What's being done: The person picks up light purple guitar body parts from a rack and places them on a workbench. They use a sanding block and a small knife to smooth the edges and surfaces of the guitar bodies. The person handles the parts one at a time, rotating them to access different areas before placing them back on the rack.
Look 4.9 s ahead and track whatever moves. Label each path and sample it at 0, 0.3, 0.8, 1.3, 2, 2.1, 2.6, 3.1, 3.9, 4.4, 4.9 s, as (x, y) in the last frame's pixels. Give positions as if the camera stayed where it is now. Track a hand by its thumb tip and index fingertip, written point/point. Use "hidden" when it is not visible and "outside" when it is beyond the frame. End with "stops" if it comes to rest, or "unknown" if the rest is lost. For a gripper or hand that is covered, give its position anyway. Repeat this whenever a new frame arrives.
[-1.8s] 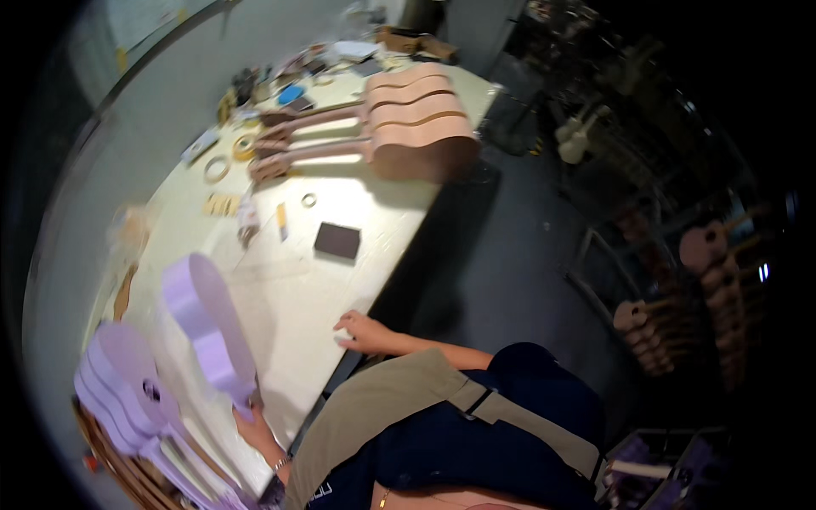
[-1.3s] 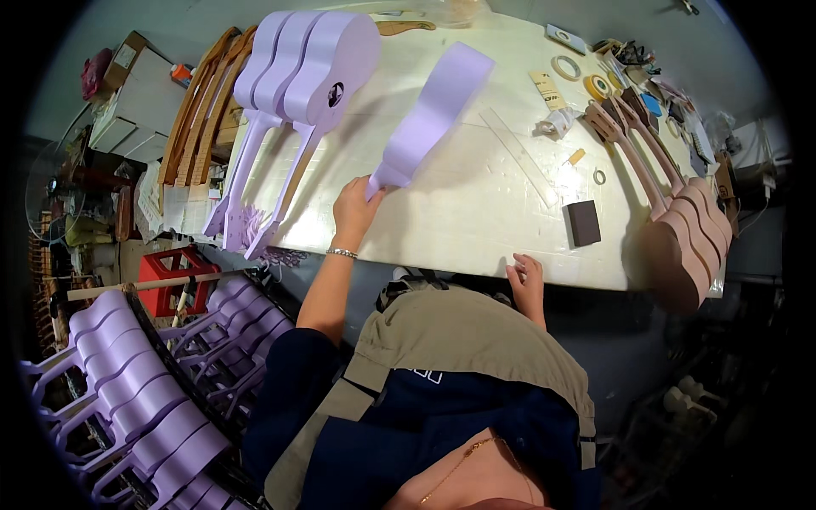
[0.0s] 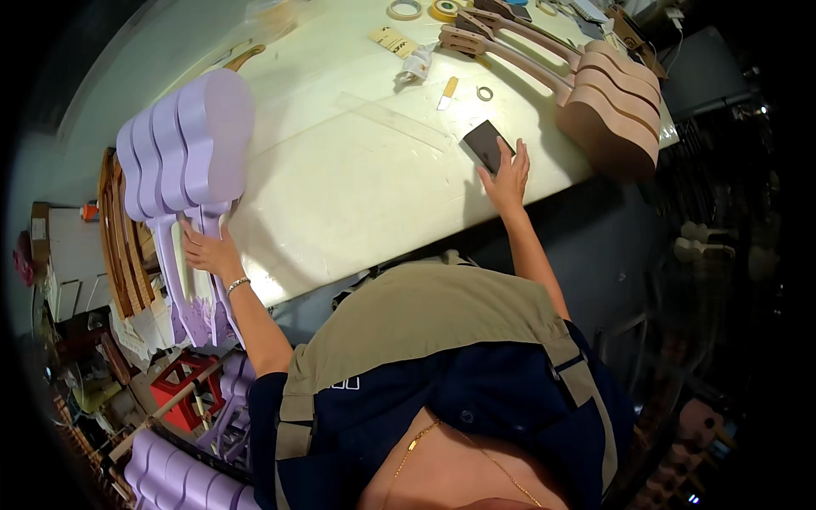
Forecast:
light purple guitar body with neck: hidden hidden (418, 450) (422, 439) (402, 468) (395, 453) (417, 475) outside (331, 365) (319, 329) (335, 286)
dark sanding block: (487, 145) (454, 110) (437, 92) stops
left hand: (219, 225)/(184, 224) (250, 283)/(212, 292) (373, 409)/(362, 433) (417, 446)/(420, 439) (402, 453)/(404, 460) (403, 439)/(403, 444) (402, 435)/(398, 446) outside (290, 436)/(269, 413) (234, 397)/(223, 373) (212, 351)/(212, 332)
right hand: (485, 164)/(497, 143) (456, 125)/(465, 104) (368, 128)/(374, 120) (350, 306)/(352, 302) (397, 365)/(398, 361) (398, 365)/(399, 361) (386, 336)/(387, 330) (347, 308)/(346, 308) (393, 172)/(368, 194) (443, 177)/(401, 195) (457, 162)/(413, 180)

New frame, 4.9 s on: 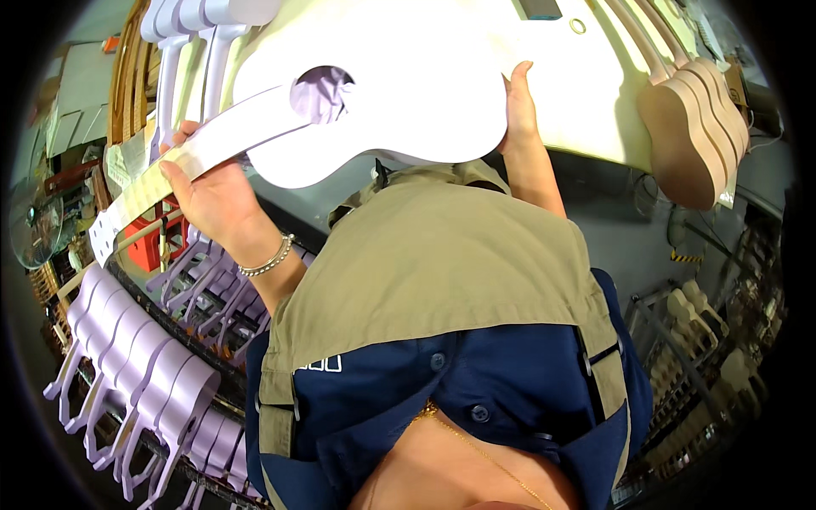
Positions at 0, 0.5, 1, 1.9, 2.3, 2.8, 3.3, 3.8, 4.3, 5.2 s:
light purple guitar body with neck: (319, 99) (330, 108) (316, 121) (299, 140) (291, 152) (305, 144) (302, 140) (320, 116) (365, 33) (374, 33)
small roll of tape: (578, 25) (578, 25) (578, 25) (578, 25) (578, 25) (578, 25) (578, 25) (578, 25) (582, 28) outside
left hand: (160, 169)/(169, 147) (162, 186)/(161, 153) (160, 214)/(163, 171) (184, 239)/(178, 167) (181, 266)/(180, 189) unknown
right hand: (532, 61)/(470, 61) (534, 69)/(476, 67) (509, 73)/(474, 72) (476, 101)/(471, 77) (471, 95)/(468, 70) (466, 101)/(464, 75) (464, 98)/(462, 72) (474, 118)/(477, 86) (573, 31)/(581, 27) (438, 8)/outside

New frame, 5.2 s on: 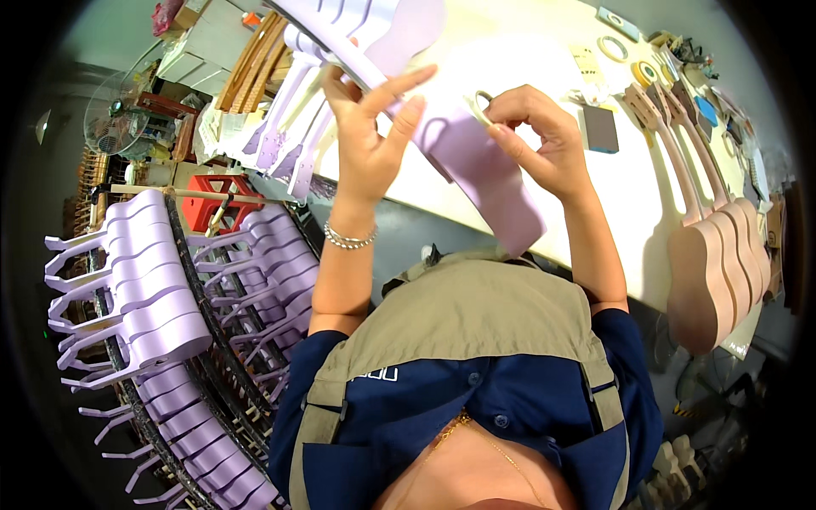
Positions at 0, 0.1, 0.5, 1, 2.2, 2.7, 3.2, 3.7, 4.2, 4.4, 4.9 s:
light purple guitar body with neck: (449, 138) (454, 154) (451, 158) (442, 148) (387, 138) (395, 141) (399, 135) (380, 148) (379, 173) (371, 188) (367, 232)
small roll of tape: (483, 107) (466, 111) (480, 117) (538, 74) (450, 94) (547, 139) (598, 172) (625, 193) (627, 200) stops
left hand: (421, 102)/(429, 76) (444, 117)/(438, 87) (447, 122)/(436, 116) (426, 119)/(412, 113) (311, 107)/(292, 84) (328, 98)/(312, 70) (330, 102)/(294, 74) (293, 142)/(286, 135) (270, 196)/(280, 191) (264, 224)/(273, 215) (330, 232)/(341, 224)
right hand: (496, 131)/(495, 123) (485, 136)/(483, 126) (471, 112)/(472, 107) (540, 59)/(535, 41) (440, 98)/(445, 103) (372, 130)/(377, 124) (396, 103)/(407, 100) (623, 193)/(632, 180) (539, 178)/(518, 172) (505, 189)/(485, 173) (421, 274)/(409, 200)

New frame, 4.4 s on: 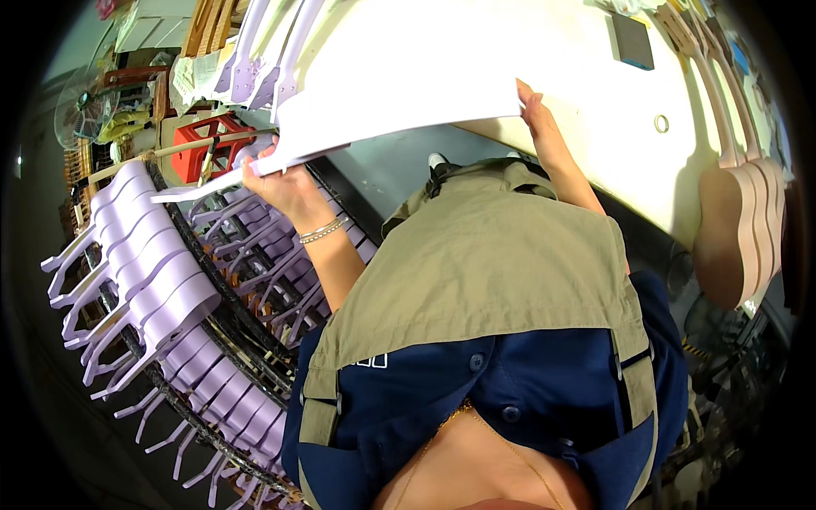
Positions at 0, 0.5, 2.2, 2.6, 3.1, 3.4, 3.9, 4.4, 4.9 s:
light purple guitar body with neck: (363, 102) (365, 153) (428, 63) (488, 36) (598, 65) (596, 70) (409, 45) (399, 65) (410, 63)
left hand: (246, 165)/(255, 152) (325, 156)/(337, 144) (383, 55)/(363, 29) (498, 19)/outside (690, 65)/(674, 19) (671, 63)/(673, 20) (282, 31)/(287, 22) (259, 64)/(276, 53) (277, 57)/(283, 39)
right hand: (531, 96)/(503, 76) (437, 208)/(415, 115) (510, 115)/(547, 36) (519, 113)/(580, 47) (571, 113)/(586, 92) (574, 114)/(604, 89) (592, 121)/(556, 91) (592, 116)/(542, 92) (599, 126)/(554, 101)

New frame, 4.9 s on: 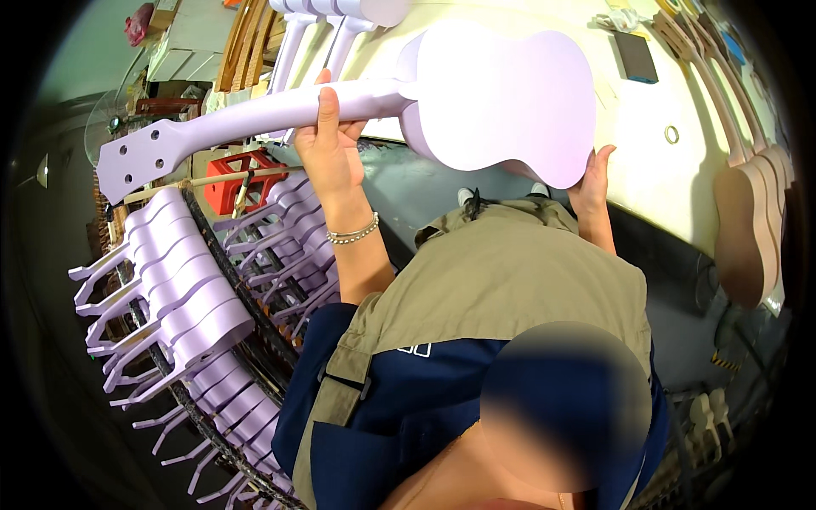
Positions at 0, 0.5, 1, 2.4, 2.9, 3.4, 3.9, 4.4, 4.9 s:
light purple guitar body with neck: (440, 99) (449, 98) (478, 74) (448, 109) (441, 100) (434, 96) (428, 94) (432, 106) (465, 108)
small roll of tape: (671, 134) (671, 134) (611, 67) (489, 41) (493, 58) (487, 46) (655, 134) (660, 154) (660, 154)
left hand: (323, 92)/(325, 76) (329, 76)/(326, 65) (395, 36)/(384, 6) (423, 84)/(413, 79) (370, 79)/(344, 46) (365, 78)/(339, 46) (336, 80)/(259, 93) (300, 106)/(313, 77) (319, 94)/(323, 52)
right hand: (615, 146)/(572, 127) (635, 143)/(639, 140) (612, 82)/(612, 78) (465, 81)/(480, 18) (475, 98)/(484, 92) (450, 97)/(474, 69) (649, 135)/(659, 125) (557, 170)/(560, 141) (566, 162)/(565, 147)

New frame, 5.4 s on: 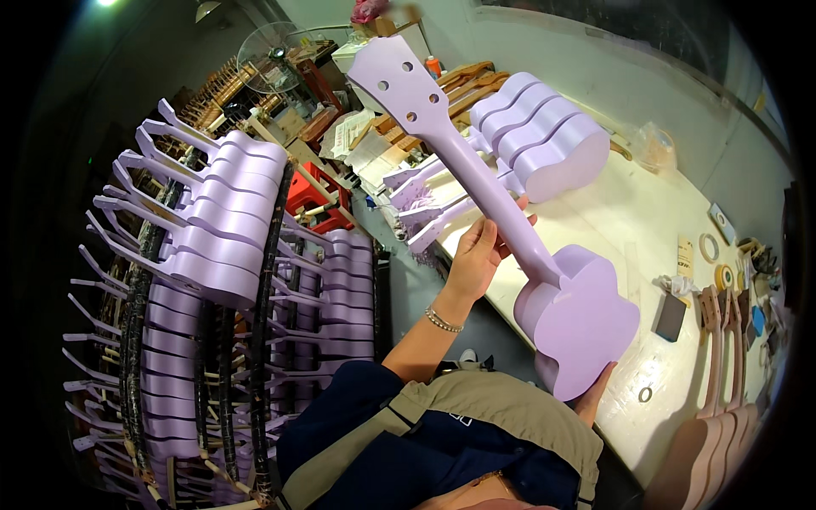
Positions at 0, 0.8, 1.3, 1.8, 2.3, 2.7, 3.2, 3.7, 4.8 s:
light purple guitar body with neck: (555, 283) (544, 290) (518, 293) (415, 281) (406, 288) (410, 289) (414, 292) (486, 289) (567, 198)
left hand: (489, 219)/(513, 205) (470, 239)/(493, 212) (460, 265)/(472, 231) (432, 244)/(426, 228) (414, 253)/(405, 239) (421, 257)/(413, 245) (420, 269)/(409, 253) (376, 261)/(392, 260) (508, 223)/(525, 222)
right hand: (584, 357)/(584, 346) (593, 346)/(583, 335) (585, 341)/(557, 338) (574, 332)/(533, 339) (568, 326)/(530, 335) (569, 329)/(531, 336) (566, 329)/(528, 335) (611, 316)/(582, 308) (622, 351)/(604, 346)

